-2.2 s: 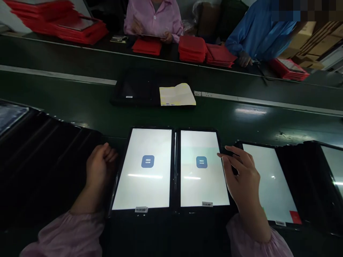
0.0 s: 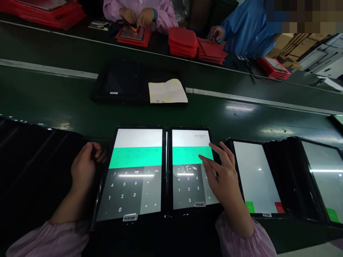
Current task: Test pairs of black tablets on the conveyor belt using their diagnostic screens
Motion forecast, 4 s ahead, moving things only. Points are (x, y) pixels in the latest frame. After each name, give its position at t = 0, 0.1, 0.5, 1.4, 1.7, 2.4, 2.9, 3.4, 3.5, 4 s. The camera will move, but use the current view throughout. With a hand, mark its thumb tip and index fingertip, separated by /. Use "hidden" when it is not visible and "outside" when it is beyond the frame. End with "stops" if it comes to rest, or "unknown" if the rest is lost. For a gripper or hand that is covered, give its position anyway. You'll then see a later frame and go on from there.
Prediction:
left hand: (92, 145)/(97, 147) (94, 144)/(99, 145) (103, 136)/(111, 132) (105, 164)/(112, 135) (110, 163)/(110, 135) (106, 161)/(112, 137) (99, 148)/(109, 136) (112, 141)/(115, 124) (112, 141)/(116, 124) (112, 138)/(116, 125)
right hand: (207, 159)/(198, 155) (211, 158)/(201, 155) (194, 160)/(184, 155) (148, 162)/(143, 158) (129, 177)/(120, 172) (150, 161)/(147, 156) (189, 152)/(186, 143) (201, 157)/(192, 150) (203, 158)/(195, 151) (211, 160)/(201, 153)

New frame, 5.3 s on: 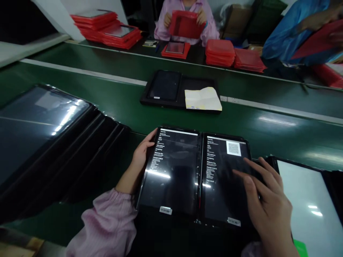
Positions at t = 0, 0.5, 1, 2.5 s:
left hand: (154, 140)/(160, 129) (157, 128)/(164, 123) (160, 133)/(167, 121) (158, 143)/(161, 129)
right hand: (245, 176)/(230, 170) (234, 158)/(226, 149) (241, 156)/(233, 146) (249, 176)/(252, 168)

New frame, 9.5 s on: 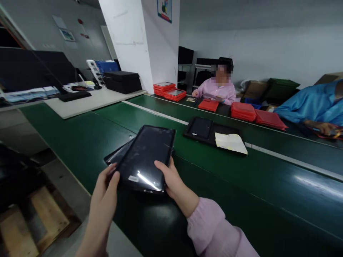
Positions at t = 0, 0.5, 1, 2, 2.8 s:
black tablet: (147, 158) (212, 209) (249, 238) (281, 246) (274, 243)
black tablet: hidden (189, 200) (199, 203) (217, 209) (221, 214)
left hand: (113, 167)/(113, 162) (187, 194)/(185, 194) (222, 200)/(217, 205) (229, 186)/(226, 179) (234, 188)/(232, 180)
right hand: (154, 159)/(159, 151) (225, 214)/(216, 205) (275, 237)/(266, 218) (294, 231)/(295, 224) (290, 223)/(288, 216)

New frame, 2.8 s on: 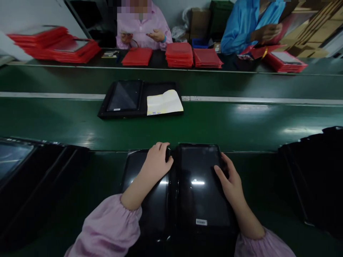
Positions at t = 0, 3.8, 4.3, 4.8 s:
black tablet: (203, 187) (197, 178) stops
black tablet: (146, 196) (147, 186) stops
right hand: (214, 164)/(218, 153) (170, 229)/(161, 219) (173, 200)/(164, 193) (193, 214)/(185, 214)

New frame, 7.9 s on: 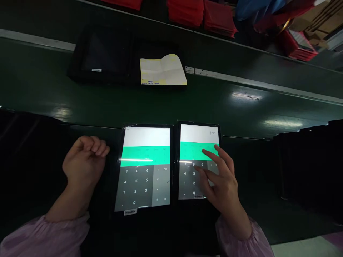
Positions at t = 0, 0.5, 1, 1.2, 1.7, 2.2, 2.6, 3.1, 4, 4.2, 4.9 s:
left hand: (101, 152)/(87, 150) (97, 150)/(84, 154) (95, 152)/(85, 150) (102, 140)/(99, 134) (120, 152)/(121, 130) (120, 158)/(120, 130) (124, 165)/(120, 131) (121, 162)/(120, 130) (114, 144)/(117, 130) (120, 140)/(120, 127) (122, 140)/(120, 125)
right hand: (200, 168)/(191, 170) (224, 157)/(214, 153) (220, 156)/(210, 153) (214, 157)/(205, 152) (151, 162)/(150, 155) (155, 158)/(157, 161) (131, 177)/(133, 171) (152, 160)/(154, 161) (205, 143)/(200, 141) (229, 145)/(217, 142) (226, 151)/(212, 148)

